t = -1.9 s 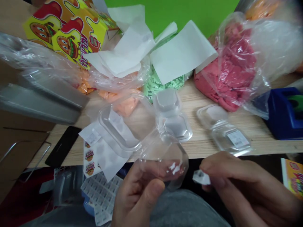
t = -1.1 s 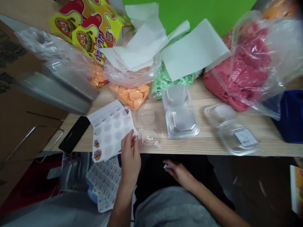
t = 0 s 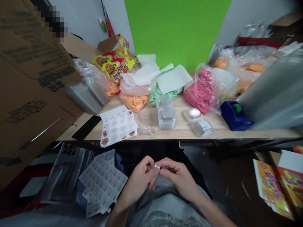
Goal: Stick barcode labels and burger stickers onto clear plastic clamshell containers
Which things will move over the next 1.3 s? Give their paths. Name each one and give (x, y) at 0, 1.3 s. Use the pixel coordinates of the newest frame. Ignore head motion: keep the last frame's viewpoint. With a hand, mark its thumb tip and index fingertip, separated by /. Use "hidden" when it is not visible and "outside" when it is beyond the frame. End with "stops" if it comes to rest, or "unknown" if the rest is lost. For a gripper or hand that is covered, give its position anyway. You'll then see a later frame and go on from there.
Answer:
left hand: (160, 165)/(159, 172) (157, 137)/(151, 124)
right hand: (159, 171)/(157, 170) (167, 145)/(165, 144)

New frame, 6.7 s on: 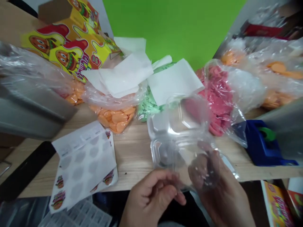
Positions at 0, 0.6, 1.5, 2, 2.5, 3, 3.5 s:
single clear plastic clamshell container: (192, 143) (169, 138) hidden hidden hidden hidden hidden
stack of clear clamshell containers: (164, 139) (164, 139) (163, 148) (170, 144) (173, 142) (145, 159) (143, 175)
left hand: (179, 191)/(181, 181) (145, 109)/(151, 106) unknown
right hand: (213, 152)/(202, 149) (187, 137)/(183, 129) (192, 151)/(182, 134) (194, 136)/(181, 132) (186, 137)/(169, 137) (177, 157)/(163, 149) (167, 174)/(150, 172)

